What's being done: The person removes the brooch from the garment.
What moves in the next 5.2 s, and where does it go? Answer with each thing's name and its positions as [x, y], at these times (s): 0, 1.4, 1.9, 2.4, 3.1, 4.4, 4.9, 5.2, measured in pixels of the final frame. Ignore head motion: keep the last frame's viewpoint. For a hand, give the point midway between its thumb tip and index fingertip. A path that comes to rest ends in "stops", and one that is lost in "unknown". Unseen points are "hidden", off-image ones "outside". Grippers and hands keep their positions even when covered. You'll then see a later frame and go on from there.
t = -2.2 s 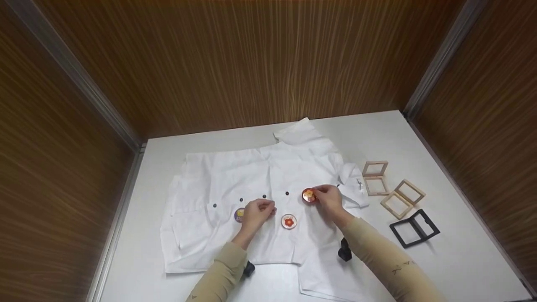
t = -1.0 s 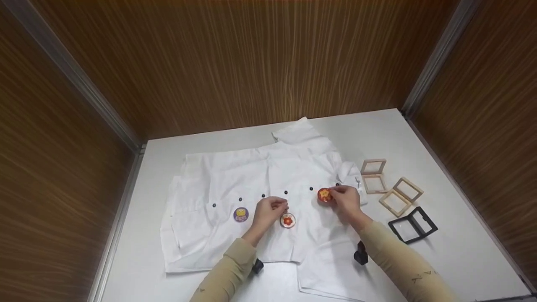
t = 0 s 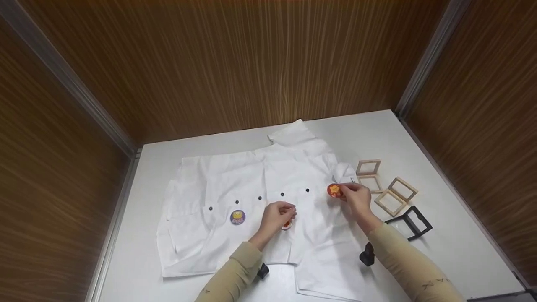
round red brooch with yellow star: [335, 190] [355, 190] [361, 188] [368, 187] [370, 184] stops
left hand: [300, 207] [306, 208] [316, 210] [316, 212] [315, 214] [309, 214] stops
right hand: [344, 184] [367, 186] [372, 186] [377, 185] [379, 184] [383, 180] [381, 177] [373, 176]

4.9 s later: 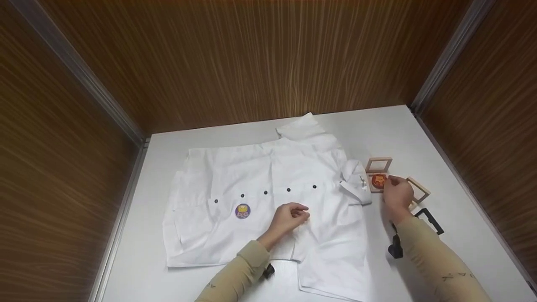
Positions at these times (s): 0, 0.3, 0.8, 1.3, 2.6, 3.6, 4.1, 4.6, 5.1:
left hand: [313, 210] [311, 210] [308, 211] [304, 210] [285, 212] [274, 209] [269, 207] [262, 207] [254, 206]
right hand: [392, 177] [383, 175] [368, 178] [362, 178] [338, 178] [321, 182] [315, 184] [305, 186] [296, 188]

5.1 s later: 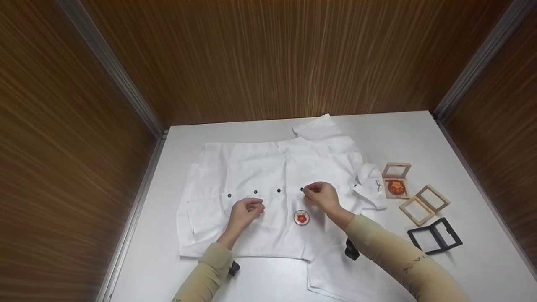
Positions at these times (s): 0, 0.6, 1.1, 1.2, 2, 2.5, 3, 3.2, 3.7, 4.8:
left hand: [267, 203] [260, 199] [254, 198] [253, 198] [249, 199] [252, 200] [254, 200] [256, 202] stops
right hand: [309, 188] [299, 189] [290, 189] [288, 190] [276, 196] [274, 199] [272, 198] [271, 200] stops

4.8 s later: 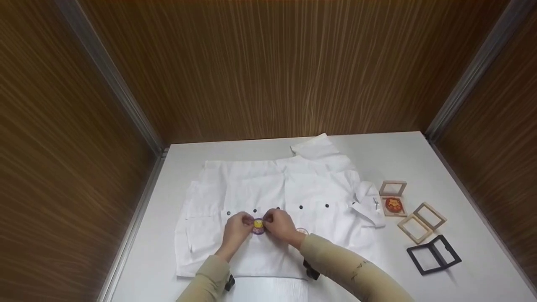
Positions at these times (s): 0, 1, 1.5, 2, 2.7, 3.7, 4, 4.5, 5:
round purple and yellow brooch: [258, 226] [260, 222] [259, 220] [259, 219] [258, 217] [259, 215] [258, 214] [259, 209] [259, 207]
left hand: [258, 222] [260, 218] [261, 219] [261, 218] [260, 216] [260, 215] [260, 214] [259, 210] [258, 207]
right hand: [268, 219] [270, 216] [269, 214] [270, 214] [267, 213] [267, 213] [267, 211] [269, 208] [269, 205]

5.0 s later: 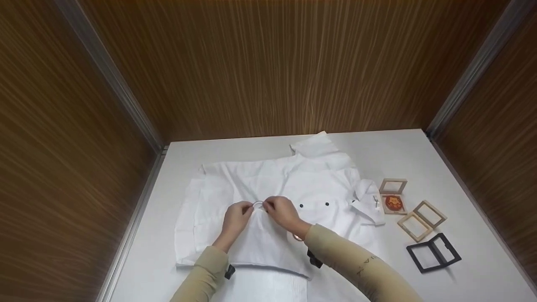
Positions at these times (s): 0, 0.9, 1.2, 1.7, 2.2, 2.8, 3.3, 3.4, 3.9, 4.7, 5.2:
left hand: [258, 205] [259, 203] [260, 203] [261, 204] [263, 204] [263, 206] [264, 206] [263, 206] [264, 205] [266, 201] [268, 201]

